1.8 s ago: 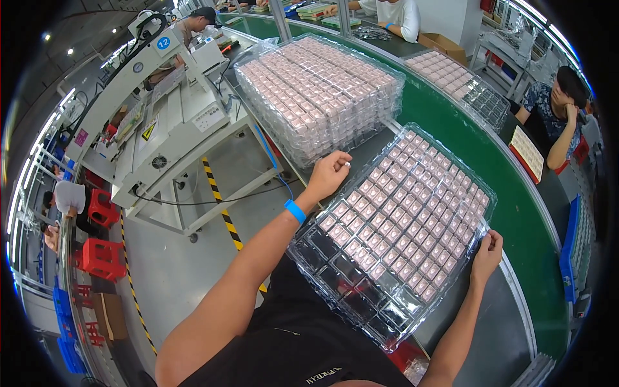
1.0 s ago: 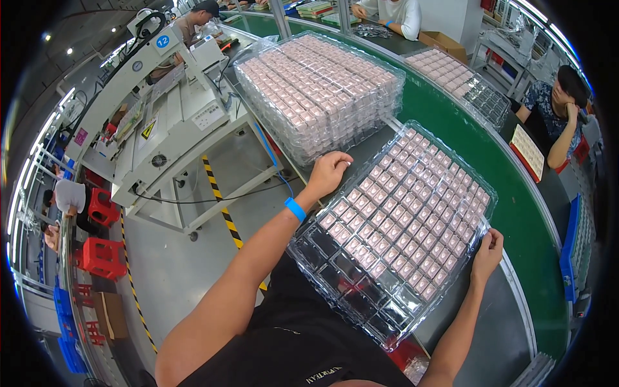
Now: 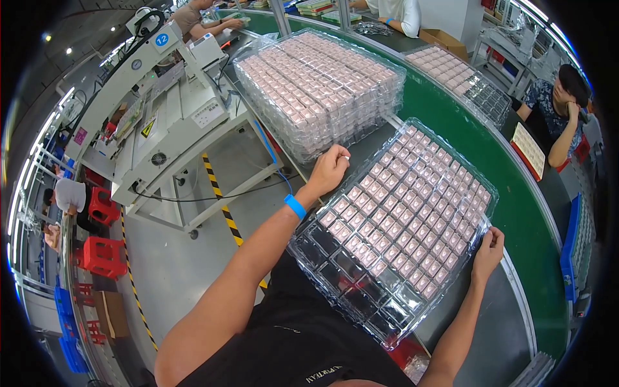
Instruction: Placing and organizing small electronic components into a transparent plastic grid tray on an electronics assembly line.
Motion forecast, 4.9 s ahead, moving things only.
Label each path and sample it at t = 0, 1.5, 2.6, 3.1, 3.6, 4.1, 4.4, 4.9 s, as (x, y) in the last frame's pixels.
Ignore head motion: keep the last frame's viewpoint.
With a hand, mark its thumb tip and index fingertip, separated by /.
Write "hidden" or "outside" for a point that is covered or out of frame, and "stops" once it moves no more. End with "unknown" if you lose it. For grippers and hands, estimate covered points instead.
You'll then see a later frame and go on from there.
left hand: (344, 157)/(346, 155) (351, 165)/(351, 162) (351, 166)/(351, 164) (350, 166)/(350, 163) (353, 165)/(352, 161) (351, 160)/(349, 157) (356, 157)/(355, 154) (355, 157)/(355, 154)

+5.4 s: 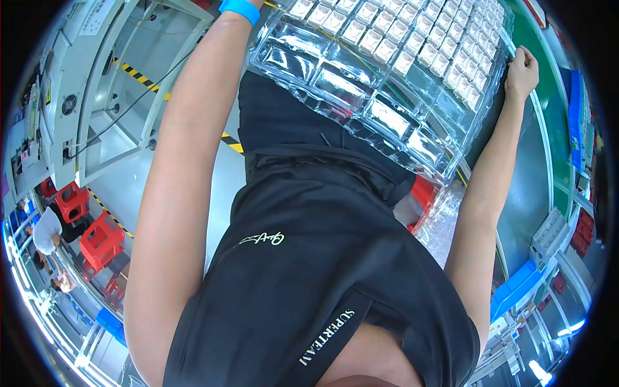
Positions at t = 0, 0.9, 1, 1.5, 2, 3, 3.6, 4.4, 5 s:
right hand: (518, 48)/(518, 46) (552, 95)/(546, 87) (561, 180)/(553, 164) (349, 191)/(356, 178) (350, 186)/(350, 180) (364, 189)/(366, 175) (537, 71)/(530, 64) (518, 57)/(517, 54) (516, 55)/(514, 53)

